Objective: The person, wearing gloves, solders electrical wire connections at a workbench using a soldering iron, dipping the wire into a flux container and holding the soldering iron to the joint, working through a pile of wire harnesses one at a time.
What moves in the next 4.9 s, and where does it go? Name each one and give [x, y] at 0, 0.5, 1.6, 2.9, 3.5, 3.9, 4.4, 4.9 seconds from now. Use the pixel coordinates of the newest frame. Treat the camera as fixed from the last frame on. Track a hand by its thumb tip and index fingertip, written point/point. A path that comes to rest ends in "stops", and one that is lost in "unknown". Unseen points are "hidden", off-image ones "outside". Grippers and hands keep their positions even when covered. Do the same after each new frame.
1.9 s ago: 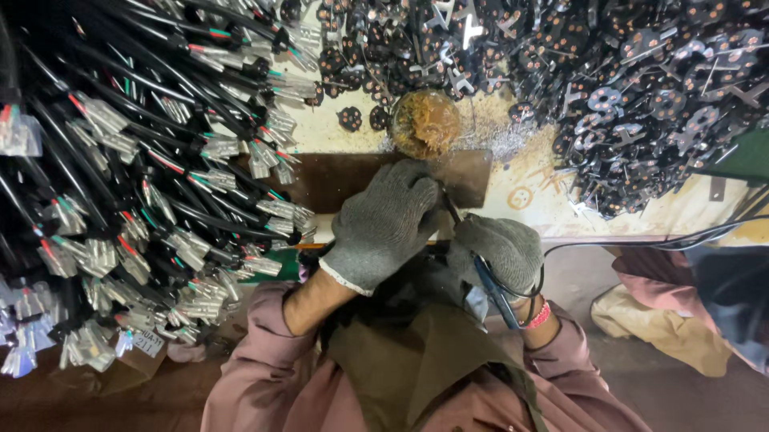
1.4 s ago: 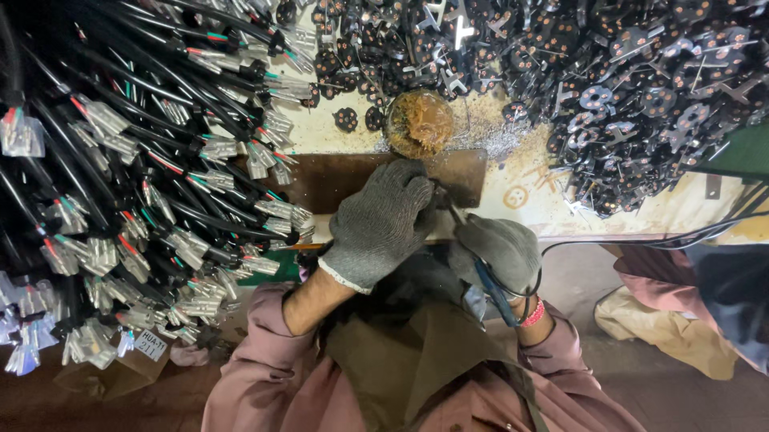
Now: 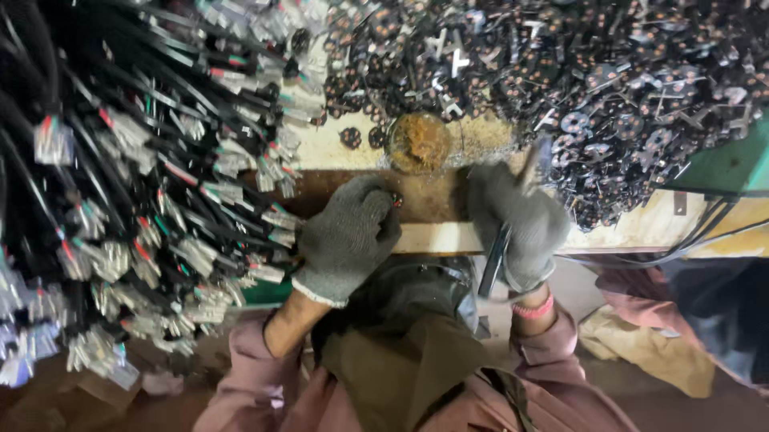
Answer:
soldering iron with blue handle: [506, 230] [481, 245] [497, 245] [486, 250] [479, 243] [535, 231] [523, 218] [484, 255]
black wire harness: [334, 235] [336, 239] [364, 237] [343, 238] [344, 227] hidden hidden hidden
round black contact plate: [395, 200] [397, 197] [435, 218] [408, 201] [421, 209] hidden hidden hidden
left hand: [390, 213]/[386, 205] [391, 206]/[385, 205] [408, 241]/[389, 188] [396, 221]/[395, 208] [380, 244]/[367, 223] [584, 154]/[605, 120] [268, 176]/[258, 154] [424, 251]/[413, 242]
right hand: [477, 175]/[498, 175] [443, 217]/[461, 199] [453, 226]/[478, 204] [461, 234]/[466, 225] [449, 209]/[470, 207] [478, 208]/[494, 193] [492, 198]/[488, 172] [449, 237]/[454, 226]

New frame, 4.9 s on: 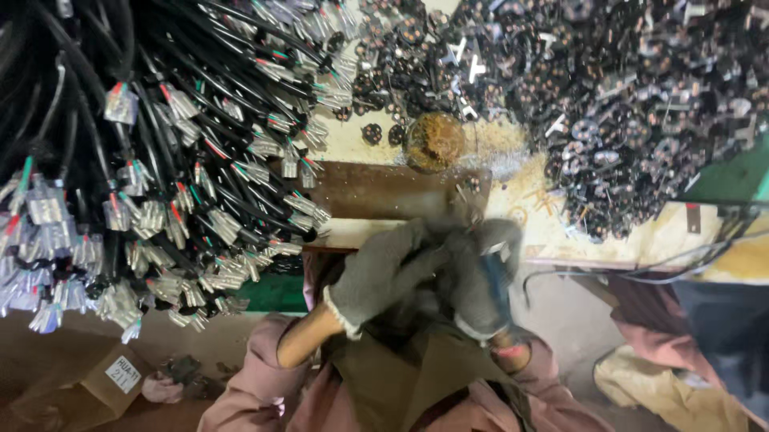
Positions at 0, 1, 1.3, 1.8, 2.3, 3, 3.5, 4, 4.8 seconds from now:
soldering iron with blue handle: [494, 266] [506, 278] [508, 264] [499, 267] [513, 261] [504, 248] [492, 252] [484, 289] [481, 287]
black wire harness: [402, 258] [400, 248] [393, 246] [393, 250] [403, 261] [368, 206] [364, 238] stops
round black contact plate with metal tab: [469, 186] [469, 186] [469, 186] [469, 186] [469, 186] [465, 194] [439, 203] stops
left hand: [434, 258]/[423, 250] [430, 249]/[433, 229] [417, 239]/[426, 226] [425, 247]/[428, 244] [437, 258]/[438, 253] [423, 169]/[416, 166] [429, 221]/[419, 215] stops
right hand: [459, 247]/[465, 237] [443, 248]/[449, 235] [446, 245]/[451, 232] [439, 265]/[455, 241] [458, 254]/[471, 238] [461, 218]/[483, 201] [453, 244]/[469, 223] [467, 284]/[474, 261] [469, 287]/[473, 258]

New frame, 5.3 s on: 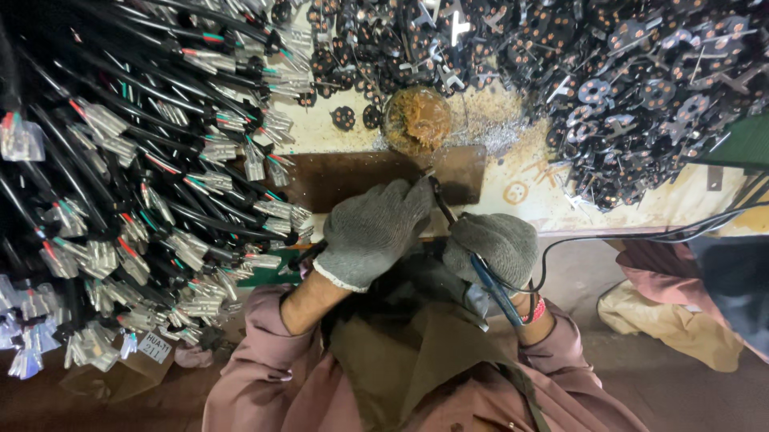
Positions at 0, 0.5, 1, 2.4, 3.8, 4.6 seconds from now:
soldering iron with blue handle: [476, 259] [477, 257] [481, 263] [496, 255] [452, 260] [505, 235]
black wire harness: [354, 228] [353, 226] [353, 224] [354, 224] [373, 228] [385, 233]
round black contact plate with metal tab: [430, 181] hidden hidden hidden [437, 184] [412, 181]
left hand: [423, 219]/[426, 185] [428, 210]/[425, 186] [426, 210]/[423, 191] [425, 207]/[423, 190] [437, 195]/[427, 187] [421, 228]/[420, 219]
right hand: [448, 254]/[458, 232] [456, 257]/[461, 227] [456, 250]/[462, 228] [476, 226]/[476, 226] [429, 247]/[438, 236] [447, 221]/[457, 204]

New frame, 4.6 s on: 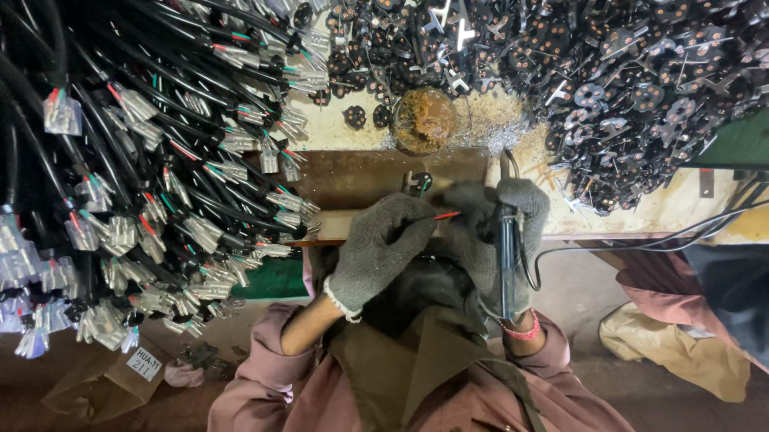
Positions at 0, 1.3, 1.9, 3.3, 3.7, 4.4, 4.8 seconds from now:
soldering iron with blue handle: [507, 238] [509, 234] [522, 228] [487, 234] [483, 232] [498, 233] [487, 257]
black wire harness: [390, 233] [393, 229] [355, 171] [374, 224] [368, 224] stops
round black contact plate with metal tab: [418, 182] [430, 179] hidden [437, 187] [439, 191] [436, 189] [434, 185]
left hand: [426, 228]/[425, 220] [430, 222]/[426, 215] [394, 104]/[394, 101] [426, 204]/[424, 191] [429, 210]/[431, 193] [427, 202]/[426, 189] [429, 197]/[422, 191]
right hand: [451, 224]/[461, 207] [454, 222]/[468, 205] [476, 191]/[496, 197] [445, 201]/[452, 181] [442, 213]/[451, 184] [458, 220]/[467, 196] [458, 244]/[464, 227]

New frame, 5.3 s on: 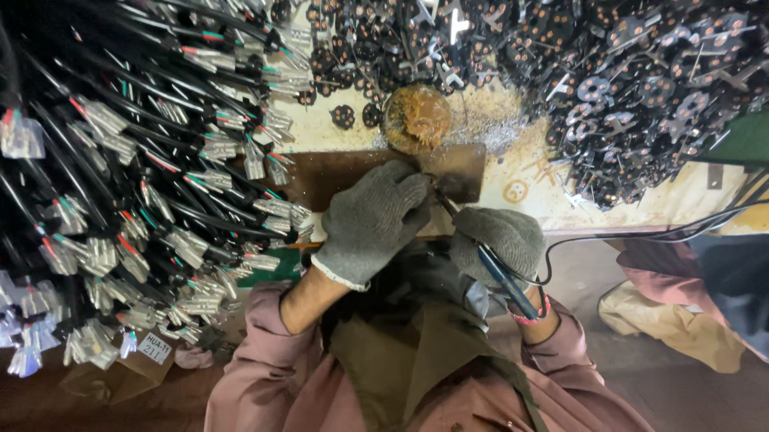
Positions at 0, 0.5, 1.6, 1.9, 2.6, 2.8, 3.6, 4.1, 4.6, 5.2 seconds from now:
soldering iron with blue handle: [485, 253] [488, 251] [485, 249] [481, 255] [539, 125] [531, 167] [512, 231] [491, 238] [529, 249] [535, 228]
black wire harness: [358, 226] [358, 225] [360, 222] [358, 224] [341, 219] [340, 219] [342, 220] [344, 221] [369, 233] [426, 245]
round black contact plate with metal tab: [431, 182] [433, 182] hidden hidden [406, 179] [407, 179] [409, 177] [406, 179] hidden hidden
round black contact plate with copper dots: hidden hidden hidden hidden hidden [494, 111] [467, 132] stops
left hand: [426, 204]/[422, 190] [428, 195]/[423, 187] [427, 198]/[422, 187] [427, 200]/[422, 190] [404, 197]/[401, 183] [403, 194]/[399, 182] [398, 189]/[399, 183] [403, 190]/[398, 182] [438, 213]/[435, 200] [468, 253]/[470, 207]
right hand: [455, 252]/[465, 221] [455, 236]/[466, 215] [453, 234]/[462, 215] [453, 237]/[459, 220] [479, 96]/[521, 76] [486, 128]/[498, 110] [461, 187]/[490, 164] [467, 192]/[467, 177] [495, 227]/[502, 205] [484, 199]/[493, 190]

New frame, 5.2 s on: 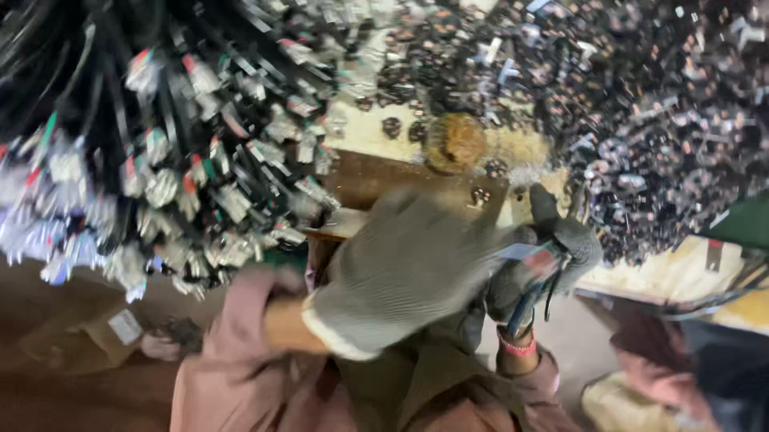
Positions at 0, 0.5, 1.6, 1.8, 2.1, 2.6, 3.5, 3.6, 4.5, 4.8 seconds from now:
soldering iron with blue handle: [541, 278] [536, 248] [563, 299] [548, 300] [516, 281] [522, 288] [515, 289] [517, 291] [526, 286] [519, 284]
black wire harness: hidden hidden [443, 266] [411, 253] [406, 242] [406, 253] [404, 254] [404, 254] [407, 256] [410, 262]
left hand: [481, 273]/[491, 232] [387, 11]/[342, 2] [431, 293]/[445, 266] [444, 254]/[446, 244] [436, 241]/[440, 230] [437, 254]/[442, 235] [436, 254]/[448, 249] [437, 251]/[447, 248] [445, 270]/[447, 264] [450, 262]/[448, 250]
right hand: [497, 241]/[507, 235] [511, 223]/[541, 220] [510, 258]/[526, 234] [491, 258]/[500, 237] [478, 246]/[482, 232] [454, 263]/[473, 245] [458, 268]/[460, 255] [460, 268]/[464, 257] [466, 267]/[475, 255] [467, 259]/[501, 245]

